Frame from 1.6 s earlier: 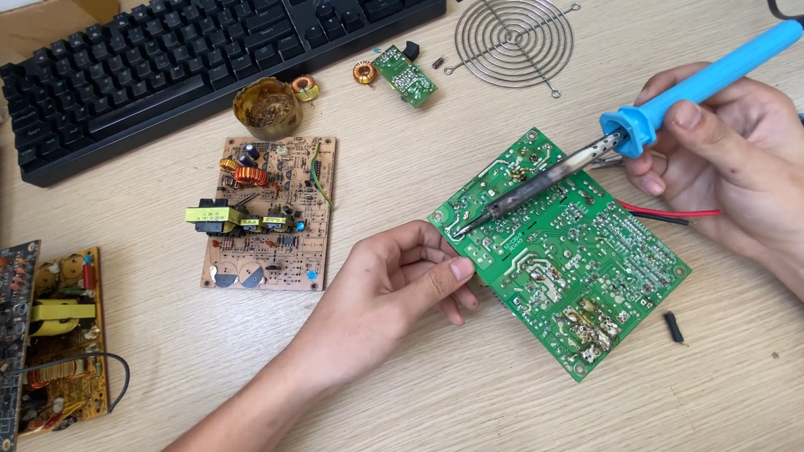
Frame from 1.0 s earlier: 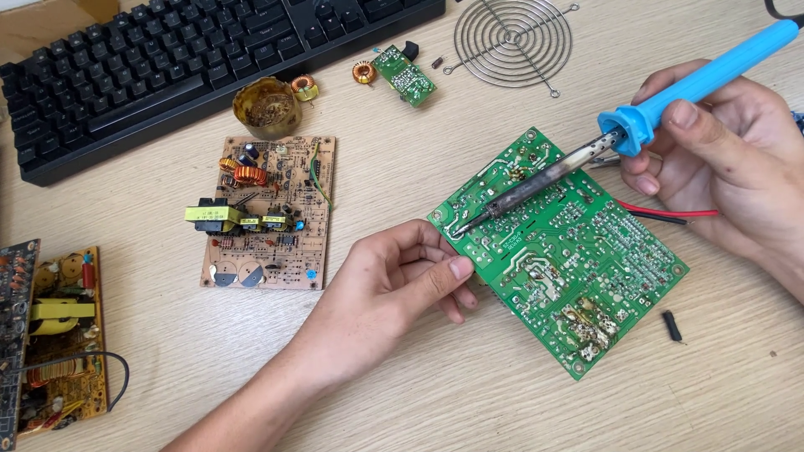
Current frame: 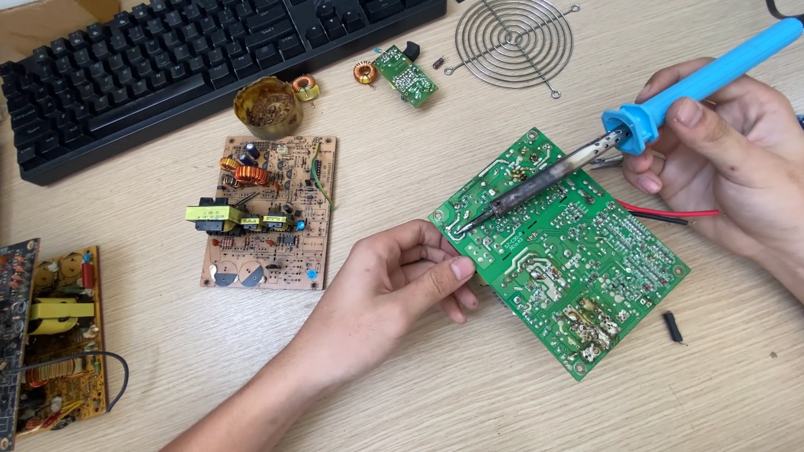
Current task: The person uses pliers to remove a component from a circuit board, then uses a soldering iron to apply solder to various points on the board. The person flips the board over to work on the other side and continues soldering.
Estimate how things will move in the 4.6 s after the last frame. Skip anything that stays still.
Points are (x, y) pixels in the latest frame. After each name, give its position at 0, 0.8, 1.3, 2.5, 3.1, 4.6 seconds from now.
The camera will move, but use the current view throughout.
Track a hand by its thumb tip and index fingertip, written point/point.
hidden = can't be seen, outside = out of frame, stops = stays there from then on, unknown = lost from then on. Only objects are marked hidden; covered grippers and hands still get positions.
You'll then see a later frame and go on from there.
blue-handled soldering iron: (629, 129) (649, 122) (638, 127) (629, 124) stops
right hand: (674, 110)/(647, 100) (703, 108)/(670, 87) (694, 110)/(659, 95) (682, 103)/(649, 96) stops

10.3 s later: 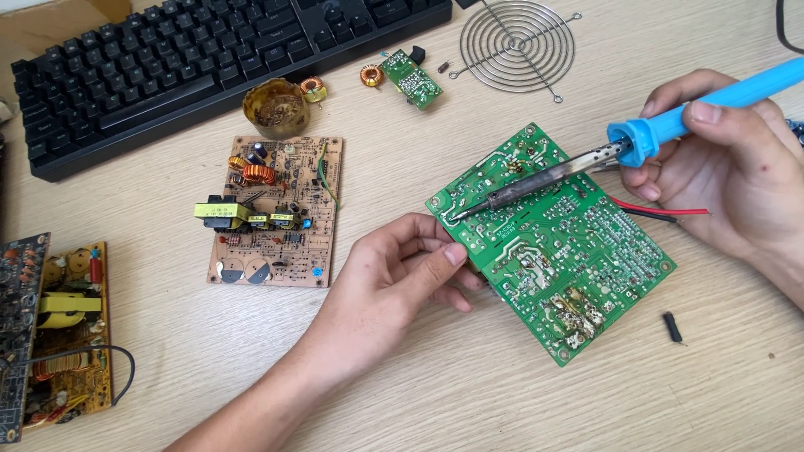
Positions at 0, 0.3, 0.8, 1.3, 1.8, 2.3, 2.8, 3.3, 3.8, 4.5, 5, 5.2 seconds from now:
left hand: (461, 252)/(460, 256) (461, 252)/(460, 256) (461, 252)/(459, 256) (460, 252)/(461, 256) (460, 251)/(460, 258) (466, 256)/(467, 262) (448, 238)/(457, 259) (446, 237)/(449, 258) (451, 244)/(450, 255) stops

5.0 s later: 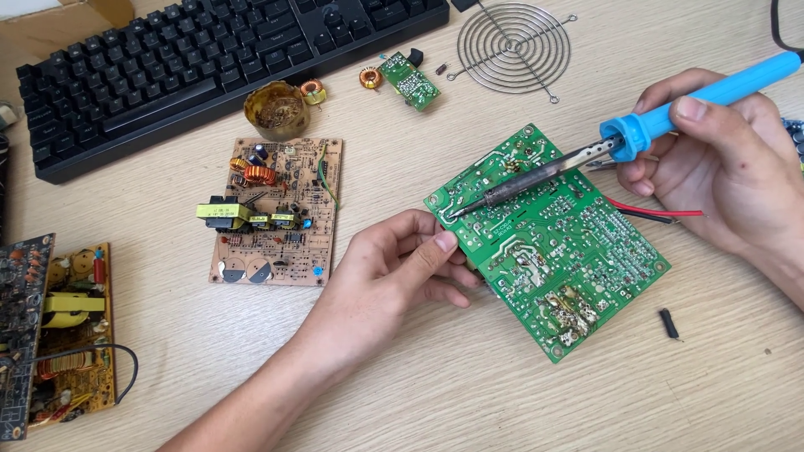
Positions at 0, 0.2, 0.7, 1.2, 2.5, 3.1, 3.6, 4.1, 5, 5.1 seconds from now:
large green circuit board with red and black wires: (545, 242) (545, 243) (545, 243) (545, 243) (528, 236) (527, 237) (533, 238) (540, 259) (540, 301) (540, 300)
left hand: (449, 238)/(451, 255) (452, 238)/(452, 257) (453, 241)/(452, 256) (455, 242)/(452, 257) (428, 282)/(439, 279) (423, 259)/(428, 254) (431, 238)/(446, 249) (436, 239)/(443, 263) (441, 251)/(445, 279) (441, 250)/(444, 281)
right hand: (676, 109)/(643, 112) (676, 106)/(644, 112) (678, 106)/(643, 113) (678, 106)/(644, 111) (673, 114)/(638, 116) (693, 99)/(660, 103) (689, 105)/(655, 106) (682, 115)/(643, 115) (680, 116)/(640, 120) (687, 109)/(647, 118)

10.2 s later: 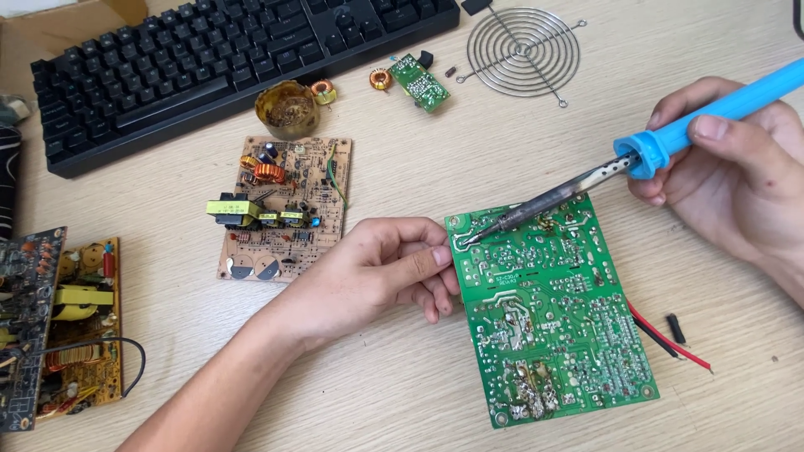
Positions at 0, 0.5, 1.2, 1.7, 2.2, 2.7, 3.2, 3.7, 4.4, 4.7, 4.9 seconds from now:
blue-handled soldering iron: (641, 154) (647, 149) (639, 154) (637, 154) (637, 155) (640, 153) (655, 146) (637, 157) (639, 155) (643, 154) (649, 147)
right hand: (695, 128)/(657, 126) (704, 119)/(664, 121) (695, 125)/(654, 124) (693, 126)/(652, 125) (694, 126)/(651, 125) (697, 123)/(653, 123) (716, 116)/(673, 118) (693, 130)/(651, 127) (694, 126)/(656, 126) (701, 124)/(659, 123) (705, 118)/(666, 118)

